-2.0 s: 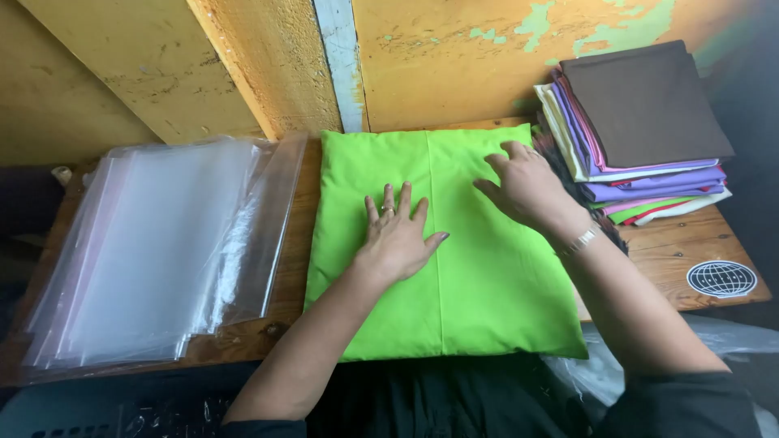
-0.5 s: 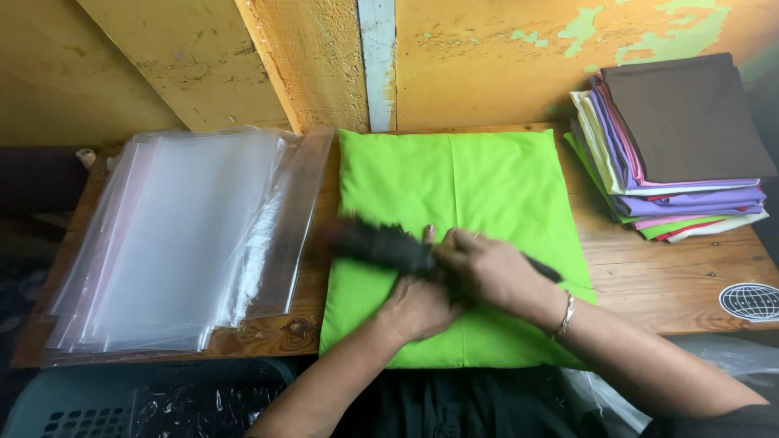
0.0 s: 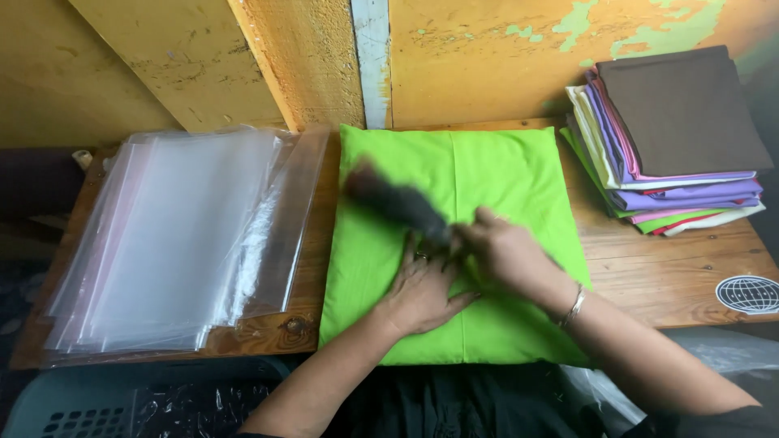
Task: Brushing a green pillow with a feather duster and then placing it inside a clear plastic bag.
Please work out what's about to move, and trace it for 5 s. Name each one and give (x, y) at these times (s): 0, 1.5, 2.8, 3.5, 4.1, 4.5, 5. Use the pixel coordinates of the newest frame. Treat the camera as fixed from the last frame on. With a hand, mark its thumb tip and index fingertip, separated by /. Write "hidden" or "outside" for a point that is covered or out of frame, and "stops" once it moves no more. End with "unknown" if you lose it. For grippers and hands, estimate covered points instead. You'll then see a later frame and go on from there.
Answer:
green pillow: (458, 241) (469, 264) (460, 252) (465, 232) (462, 249) (468, 251) (469, 247)
dark feather duster: (444, 231) (483, 216) (562, 197) (463, 131) (560, 190) (455, 234) (433, 264)
left hand: (487, 292)/(468, 252) (475, 304)/(464, 257) (442, 234)/(419, 205) (464, 257)/(418, 240) (448, 243)/(425, 209) (443, 249)/(422, 216) (429, 251)/(398, 193)
right hand: (467, 252)/(456, 236) (509, 235)/(492, 217) (555, 216)/(567, 207) (488, 143)/(489, 139) (560, 192)/(560, 179) (477, 253)/(460, 227) (456, 301)/(429, 273)

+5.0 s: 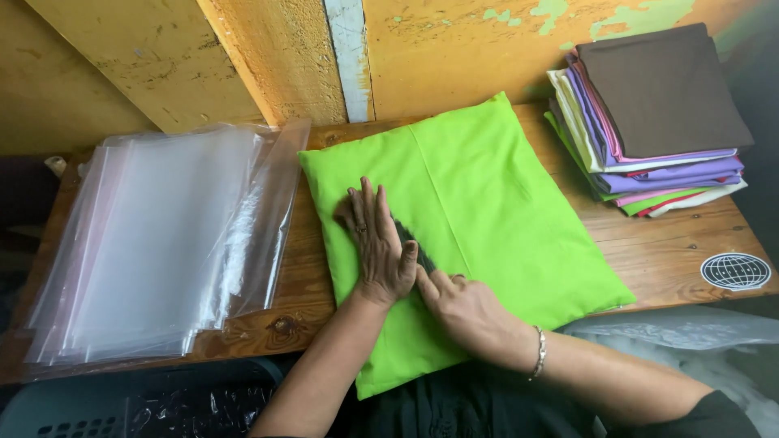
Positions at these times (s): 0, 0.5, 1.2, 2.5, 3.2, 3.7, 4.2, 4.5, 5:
green pillow: (453, 240) (450, 242) (460, 246) (452, 224) (451, 263) (453, 254) stops
dark feather duster: (420, 258) (467, 224) (520, 181) (426, 241) (524, 220) (535, 189) (532, 181) (441, 255) (504, 174)
left hand: (413, 246)/(379, 188) (416, 217)/(393, 193) (422, 242)/(414, 242) (418, 283)/(405, 243) (423, 274)/(405, 247) (419, 225)/(395, 195) (417, 226)/(387, 197) (418, 229)/(395, 214) (395, 208)/(389, 212)
right hand: (445, 294)/(416, 267) (487, 253)/(477, 225) (534, 200)/(540, 188) (452, 263)/(431, 234) (524, 231)/(527, 198) (545, 190)/(544, 169) (534, 174)/(539, 170) (470, 274)/(449, 243) (515, 184)/(516, 165)

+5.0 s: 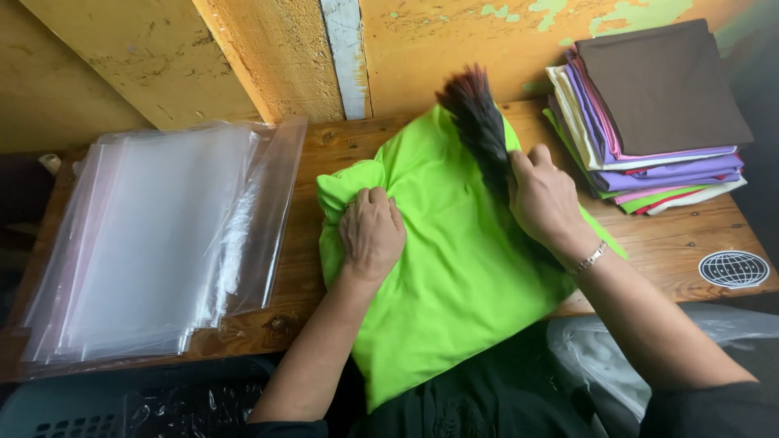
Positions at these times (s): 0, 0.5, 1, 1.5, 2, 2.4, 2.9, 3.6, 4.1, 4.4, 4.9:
green pillow: (450, 249) (450, 237) (453, 236) (448, 231) (444, 229) (445, 229) (446, 232) (451, 232) (455, 239) (450, 235) (450, 232)
dark feather duster: (502, 170) (440, 192) (547, 194) (551, 205) (434, 217) (478, 204) (516, 180) (492, 196) (474, 182) (479, 234) (449, 251)
left hand: (391, 204)/(385, 208) (422, 203)/(402, 204) (418, 218)/(398, 191) (412, 215)/(386, 191) (405, 219)/(388, 191) (411, 215)/(395, 188) (411, 217)/(392, 189) (422, 218)/(402, 186) (422, 224)/(406, 195) (417, 223)/(399, 191) (441, 261)/(430, 226)
right hand: (512, 180)/(513, 162) (452, 199)/(449, 179) (553, 197)/(556, 168) (560, 209)/(560, 186) (455, 227)/(441, 197) (498, 215)/(490, 181) (525, 179)/(524, 152) (498, 204)/(491, 172) (483, 177)/(480, 158) (500, 250)/(487, 218) (479, 267)/(454, 233)

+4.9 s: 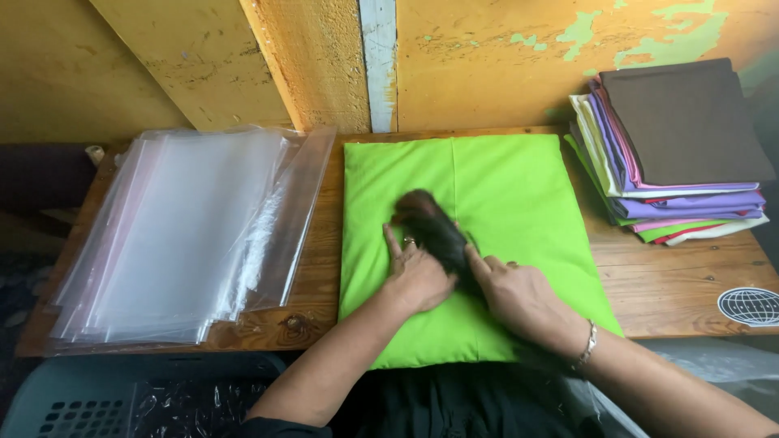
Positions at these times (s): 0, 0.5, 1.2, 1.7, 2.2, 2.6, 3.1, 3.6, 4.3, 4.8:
green pillow: (469, 246) (459, 228) (451, 232) (468, 269) (484, 263) (449, 235) (460, 259) (467, 264) (468, 253) (463, 252)
dark feather duster: (465, 265) (465, 258) (556, 221) (487, 188) (556, 167) (532, 162) (480, 250) (511, 191) (461, 221) (415, 225)
left hand: (458, 274)/(448, 239) (449, 254)/(440, 218) (490, 299)/(479, 256) (456, 342)/(477, 303) (414, 266)/(425, 259) (400, 284)/(434, 262) (466, 280)/(444, 239) (449, 253)/(433, 221) (426, 213)/(405, 181) (378, 191)/(348, 164)
right hand: (494, 284)/(471, 248) (489, 278)/(472, 246) (563, 219)/(565, 213) (499, 195)/(494, 181) (569, 177)/(579, 177) (534, 170)/(548, 169) (501, 269)/(492, 241) (524, 192)/(521, 168) (488, 240)/(469, 207) (427, 227)/(409, 212)

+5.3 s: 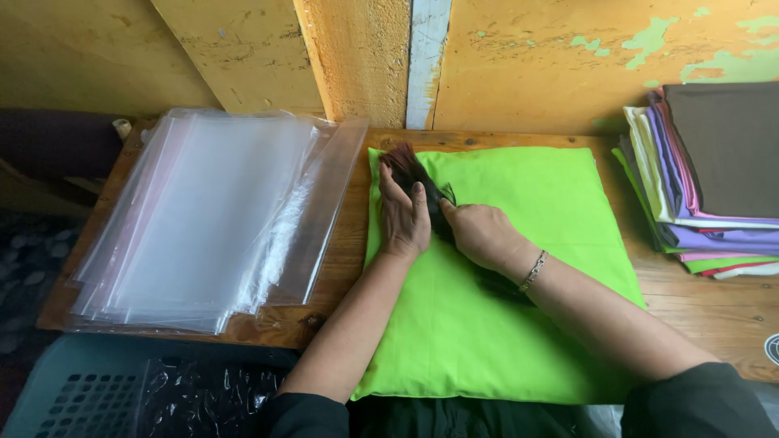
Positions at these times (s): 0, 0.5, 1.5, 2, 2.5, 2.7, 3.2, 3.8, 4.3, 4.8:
dark feather duster: (448, 221) (451, 227) (500, 290) (539, 296) (591, 257) (466, 303) (495, 274) (643, 230) (659, 246) (659, 246)
left hand: (418, 186)/(383, 165) (422, 174)/(384, 157) (445, 194)/(412, 161) (515, 276)/(465, 225) (512, 335)/(477, 263) (497, 341)/(486, 284) (503, 322)/(481, 264) (477, 290)/(448, 244) (490, 323)/(470, 273) (484, 328)/(471, 269)
right hand: (460, 220)/(445, 203) (460, 224)/(450, 215) (529, 316)/(504, 272) (559, 335)/(551, 280) (600, 269)/(596, 232) (485, 313)/(462, 280) (510, 295)/(504, 255) (642, 259)/(645, 227) (567, 218)/(566, 201) (521, 177)/(524, 166)

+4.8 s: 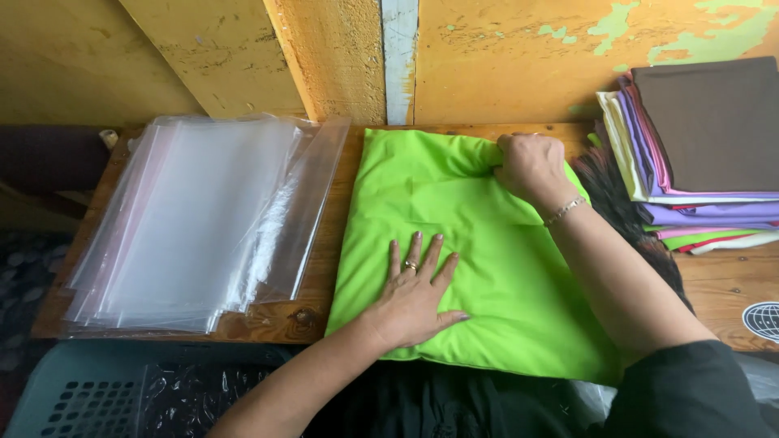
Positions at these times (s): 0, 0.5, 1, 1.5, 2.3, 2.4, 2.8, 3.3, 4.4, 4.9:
green pillow: (469, 249) (507, 251) (512, 251) (510, 236) stops
clear plastic bag: (292, 211) (292, 211) (292, 211) (290, 221) (306, 205) (316, 203) (316, 208) (349, 215) (366, 221) (383, 225)
left hand: (467, 314)/(454, 257) (499, 280)/(481, 228) (476, 260)/(470, 218) (354, 213)/(350, 222) (318, 235)/(317, 227) (327, 230)/(326, 220) (328, 205)/(318, 193) (264, 222)/(244, 212) (440, 221)/(416, 220) (416, 223)/(420, 227)
right hand: (501, 167)/(504, 156) (587, 187)/(586, 171) (521, 226)/(536, 190) (477, 240)/(480, 233) (378, 218)/(376, 208) (355, 205)/(356, 192) (384, 175)/(386, 141) (414, 187)/(417, 185) (433, 205)/(431, 207) (492, 178)/(494, 166)

